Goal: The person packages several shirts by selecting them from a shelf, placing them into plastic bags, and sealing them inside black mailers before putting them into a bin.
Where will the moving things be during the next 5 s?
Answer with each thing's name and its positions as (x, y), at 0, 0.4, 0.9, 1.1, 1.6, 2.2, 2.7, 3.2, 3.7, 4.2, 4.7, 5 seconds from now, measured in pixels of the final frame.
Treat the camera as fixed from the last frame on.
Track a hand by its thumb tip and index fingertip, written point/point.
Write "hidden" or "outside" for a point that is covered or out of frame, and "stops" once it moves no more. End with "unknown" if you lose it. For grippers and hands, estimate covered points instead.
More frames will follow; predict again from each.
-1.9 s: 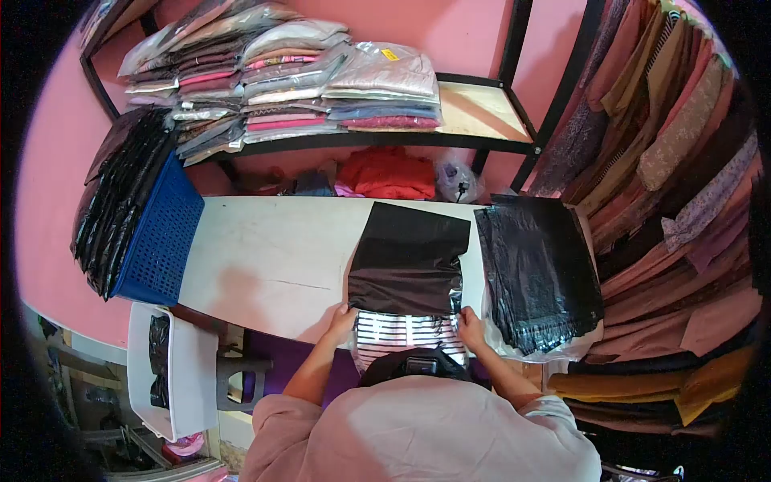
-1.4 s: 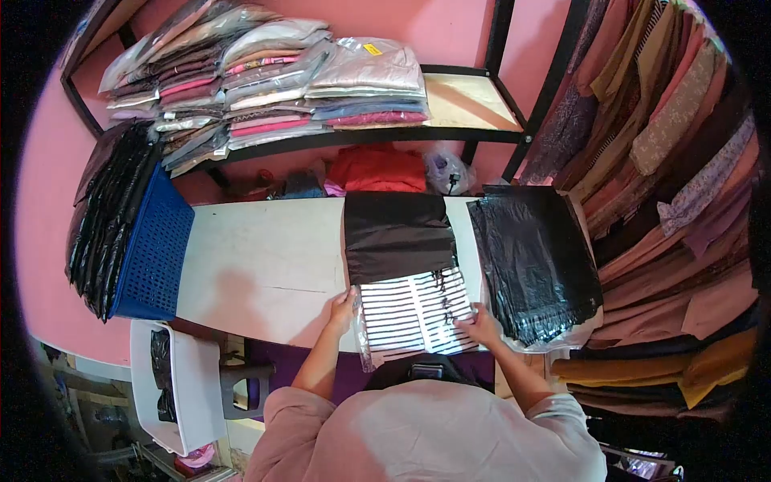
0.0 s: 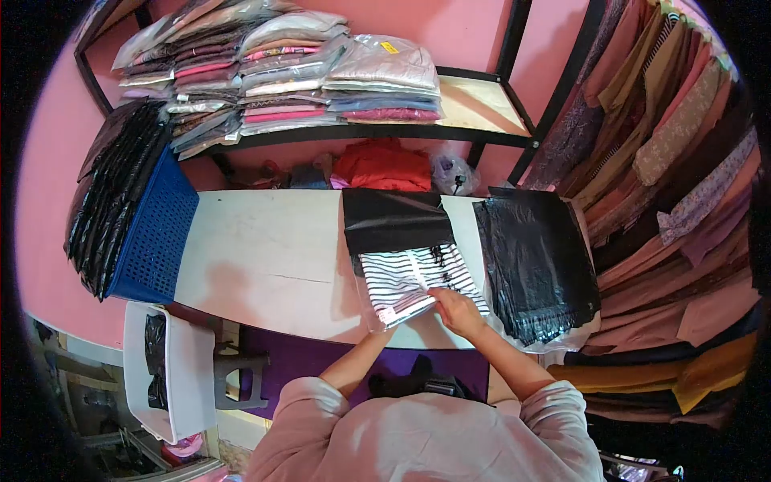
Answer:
black-and-white striped shirt in clear bag: (419, 284) (419, 289) (409, 297) (403, 307) (406, 305) (421, 310) (415, 305) (419, 299) (409, 306) (418, 306) (413, 301) (410, 255)
black plastic mailer: (396, 224) (397, 226) (376, 234) (373, 237) (379, 235) (414, 234) (415, 238) (429, 240) (396, 240) (395, 240) (405, 230) (409, 232)
left hand: (403, 300)/(400, 287) (392, 293)/(390, 283) (378, 311)/(378, 307) (351, 311)/(353, 310) (362, 315)/(358, 315) (394, 306)/(392, 304) (375, 297)/(373, 297) (396, 307)/(390, 309) (381, 308)/(379, 305) (370, 306)/(369, 303) (363, 281)/(359, 276) (331, 236)/(330, 243)

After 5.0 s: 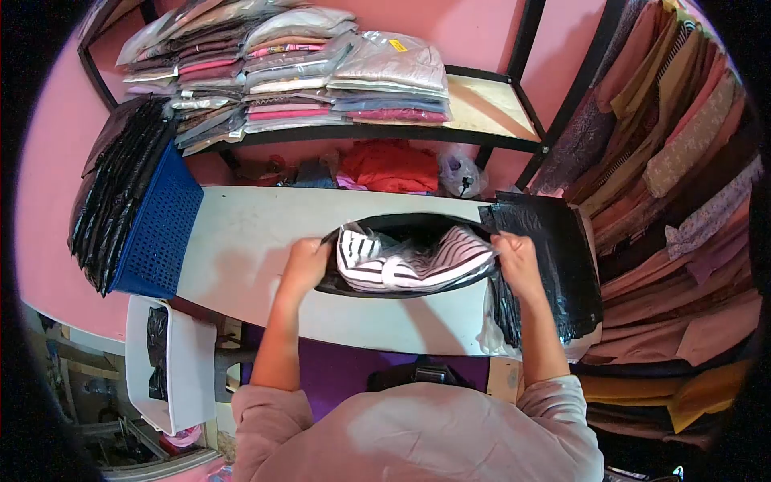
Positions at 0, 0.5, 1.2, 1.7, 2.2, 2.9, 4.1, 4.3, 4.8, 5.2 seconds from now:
black-and-white striped shirt in clear bag: (410, 265) (469, 192) hidden hidden hidden hidden hidden hidden hidden hidden
black plastic mailer: (410, 241) (418, 194) (425, 274) (422, 266) (411, 274) (417, 290) (416, 286) (417, 283) (418, 273) (420, 278)
left hand: (331, 242)/(329, 248) (325, 171)/(312, 189) (374, 314)/(370, 305) (373, 313)/(367, 310) (382, 327)/(380, 316) (367, 350)/(373, 344) (404, 258)/(387, 236) (408, 258)/(392, 235) (402, 282)/(387, 258) (394, 302)/(382, 276)
right hand: (493, 235)/(498, 256) (527, 182)/(526, 204) (421, 347)/(414, 332) (384, 321)/(385, 311) (406, 326)/(407, 323) (444, 360)/(445, 352) (428, 250)/(442, 228) (427, 251)/(440, 229) (436, 271)/(454, 247) (444, 288)/(459, 263)

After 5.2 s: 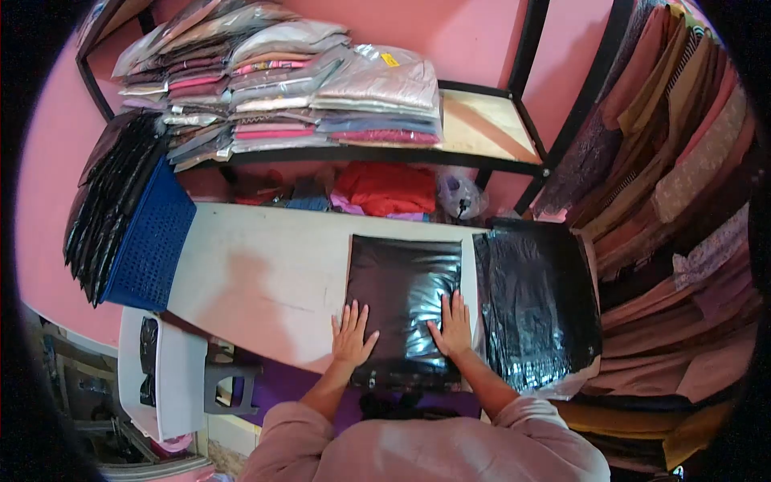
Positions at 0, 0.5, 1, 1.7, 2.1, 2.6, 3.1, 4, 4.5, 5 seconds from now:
black plastic mailer: (405, 311) (402, 320) (400, 312) (399, 313) (399, 310) (401, 309) (398, 326) (384, 330) (357, 336) (319, 378)
left hand: (376, 334)/(364, 308) (346, 392)/(355, 368) (344, 357)/(342, 353) (345, 344)/(330, 328) (352, 365)/(358, 350) (357, 359)/(357, 345) (311, 287)/(309, 281) (325, 305)/(313, 295) (320, 307)/(315, 283) (293, 362)/(295, 343)
right hand: (430, 322)/(447, 296) (451, 398)/(449, 372) (453, 366)/(455, 362) (439, 367)/(438, 356) (444, 367)/(440, 353) (449, 352)/(448, 344) (499, 268)/(496, 264) (441, 335)/(459, 317) (401, 387)/(412, 390) (360, 407)/(380, 391)

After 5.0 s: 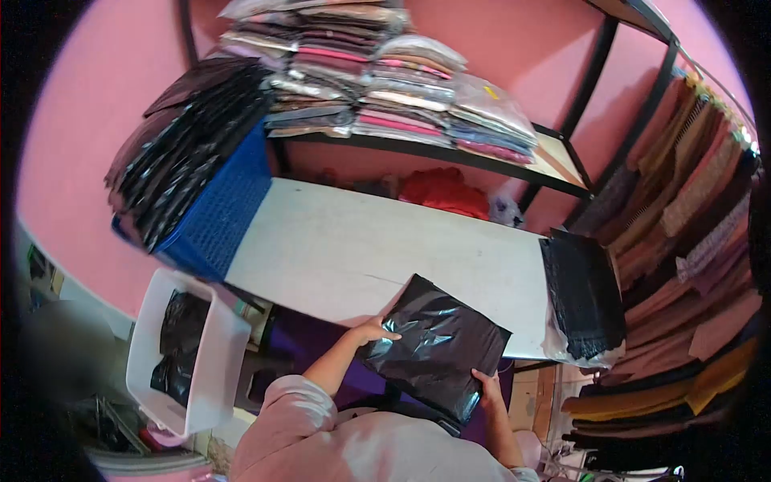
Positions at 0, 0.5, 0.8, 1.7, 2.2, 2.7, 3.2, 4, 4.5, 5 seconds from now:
black plastic mailer: (436, 347) (378, 385) (320, 374) (169, 371) (189, 385) (182, 377) (178, 370) stops
left hand: (397, 338)/(392, 322) (336, 382)/(337, 363) (273, 371)/(276, 352) (145, 368)/(146, 357) (166, 375)/(163, 362) (170, 374)/(158, 357) (171, 366)/(163, 355) (268, 435)/(268, 427) (321, 361)/(321, 344) (382, 302)/(384, 284)
right hand: (472, 372)/(482, 359) (426, 406)/(438, 387) (366, 395)/(380, 374) (187, 378)/(190, 366) (194, 395)/(209, 386) (190, 393)/(204, 378) (177, 391)/(180, 383) (448, 435)/(449, 437) (450, 414)/(450, 413) (497, 361)/(500, 358)

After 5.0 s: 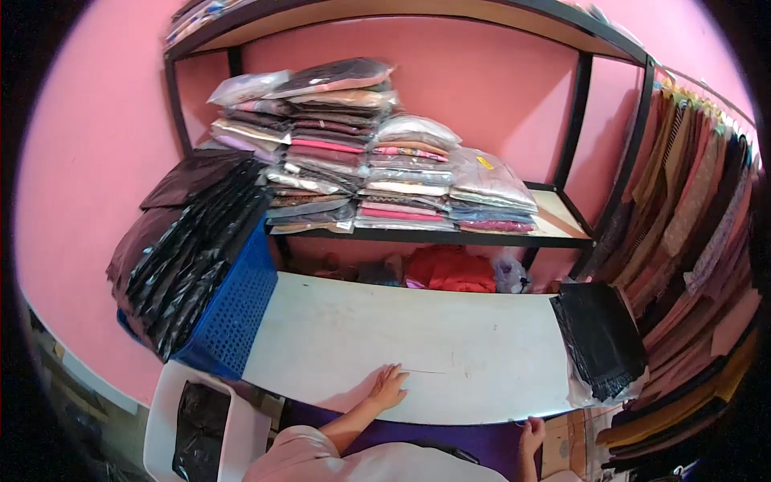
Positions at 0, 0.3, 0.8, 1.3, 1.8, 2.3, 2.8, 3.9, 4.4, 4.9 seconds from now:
pale pink shirt in clear bag with yellow tag: (488, 176) (488, 176) (488, 176) (495, 184) (520, 323) (505, 348) (544, 321) (527, 329) stops
left hand: (406, 391)/(407, 374) (424, 381)/(418, 362) (437, 364)/(422, 346) (435, 366)/(422, 347) (447, 359)/(433, 345) (480, 334)/(465, 326) (509, 328)/(510, 324) (493, 350)/(483, 341) (520, 355)/(518, 336) (499, 369)/(498, 340)
right hand: (526, 423)/(529, 419) (511, 377)/(510, 374) (518, 212)/(515, 200) (513, 205)/(506, 196) (536, 367)/(528, 354) (532, 324)/(538, 317) (580, 329)/(577, 323) (528, 359)/(531, 339) (524, 365)/(524, 340) (545, 368)/(548, 338)

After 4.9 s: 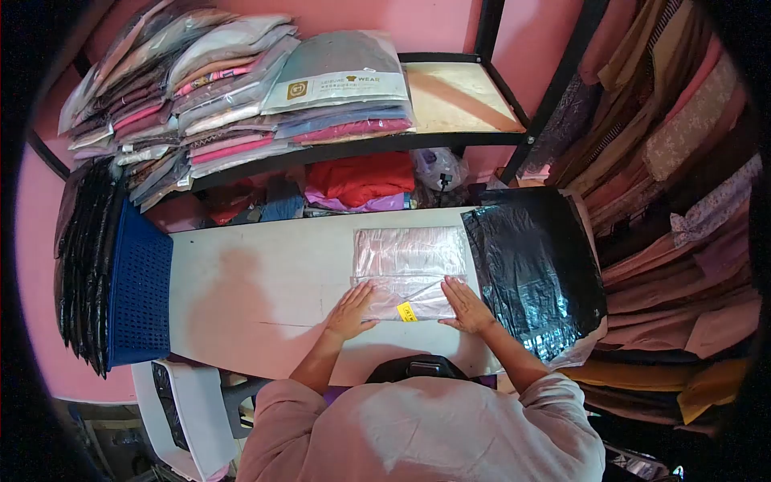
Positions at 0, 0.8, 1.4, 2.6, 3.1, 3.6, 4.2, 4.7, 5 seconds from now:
pale pink shirt in clear bag with yellow tag: (410, 272) (414, 303) (416, 301) (417, 303) (417, 303) (417, 303) (417, 303) (426, 319) (466, 306)
black plastic mailer: (532, 275) (532, 275) (532, 275) (544, 268) (428, 283) (306, 293) (306, 301) (304, 297) (322, 291)
left hand: (377, 322)/(373, 286) (368, 263)/(354, 255) (405, 287)/(400, 258) (377, 306)/(370, 290) (377, 299)/(372, 291) (265, 301)/(263, 301) (324, 353)/(320, 315) (325, 354)/(320, 314) (336, 343)/(336, 302)
right hand: (443, 322)/(447, 284) (471, 269)/(481, 263) (430, 288)/(443, 260) (519, 282)/(524, 283) (377, 338)/(378, 330) (389, 343)/(388, 320) (395, 304)/(391, 282) (436, 306)/(432, 291) (498, 303)/(490, 279)

